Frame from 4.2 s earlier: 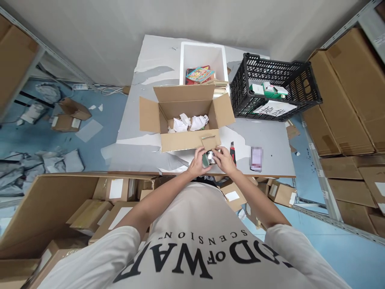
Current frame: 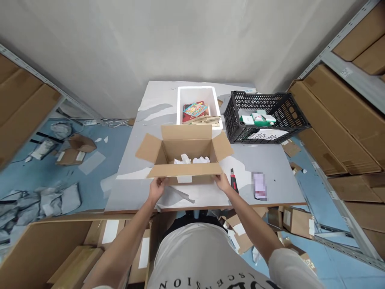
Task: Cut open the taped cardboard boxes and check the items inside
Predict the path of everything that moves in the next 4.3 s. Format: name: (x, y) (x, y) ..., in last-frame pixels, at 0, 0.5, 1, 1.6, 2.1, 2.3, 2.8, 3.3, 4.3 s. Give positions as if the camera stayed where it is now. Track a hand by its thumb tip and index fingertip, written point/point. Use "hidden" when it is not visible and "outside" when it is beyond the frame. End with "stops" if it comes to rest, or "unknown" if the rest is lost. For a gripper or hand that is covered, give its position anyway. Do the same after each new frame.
taped cardboard box with white labels: (187, 156) (197, 175) (197, 171) (198, 170) (199, 173) (198, 177) stops
red and black utility knife: (233, 181) (233, 181) (233, 181) (233, 181) (233, 181) (234, 182) (234, 184) (228, 181) (215, 176)
left hand: (168, 175)/(165, 173) (173, 185)/(172, 183) (168, 184)/(171, 182) (174, 199)/(174, 192) (168, 177)/(167, 172) (171, 182)/(170, 180) (173, 182)/(170, 180) (182, 191)/(182, 182) (191, 196)/(183, 181)
right hand: (210, 174)/(209, 171) (223, 180)/(226, 185) (228, 179)/(224, 180) (221, 196)/(222, 186) (230, 173)/(230, 179) (225, 176)/(226, 182) (232, 176)/(231, 178) unknown

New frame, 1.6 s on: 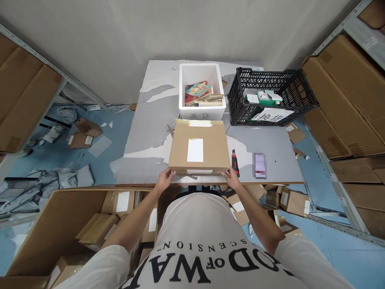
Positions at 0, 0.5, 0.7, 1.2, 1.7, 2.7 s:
red and black utility knife: (235, 163) (235, 163) (234, 161) (234, 158) (228, 155) (215, 148)
left hand: (177, 172)/(177, 168) (171, 151)/(170, 148) (174, 157)/(173, 156) (176, 158)/(174, 157) (185, 166)/(185, 158) (193, 171)/(185, 158)
right hand: (221, 172)/(222, 164) (231, 148)/(231, 155) (225, 153)/(227, 159) (233, 154)/(232, 157) unknown

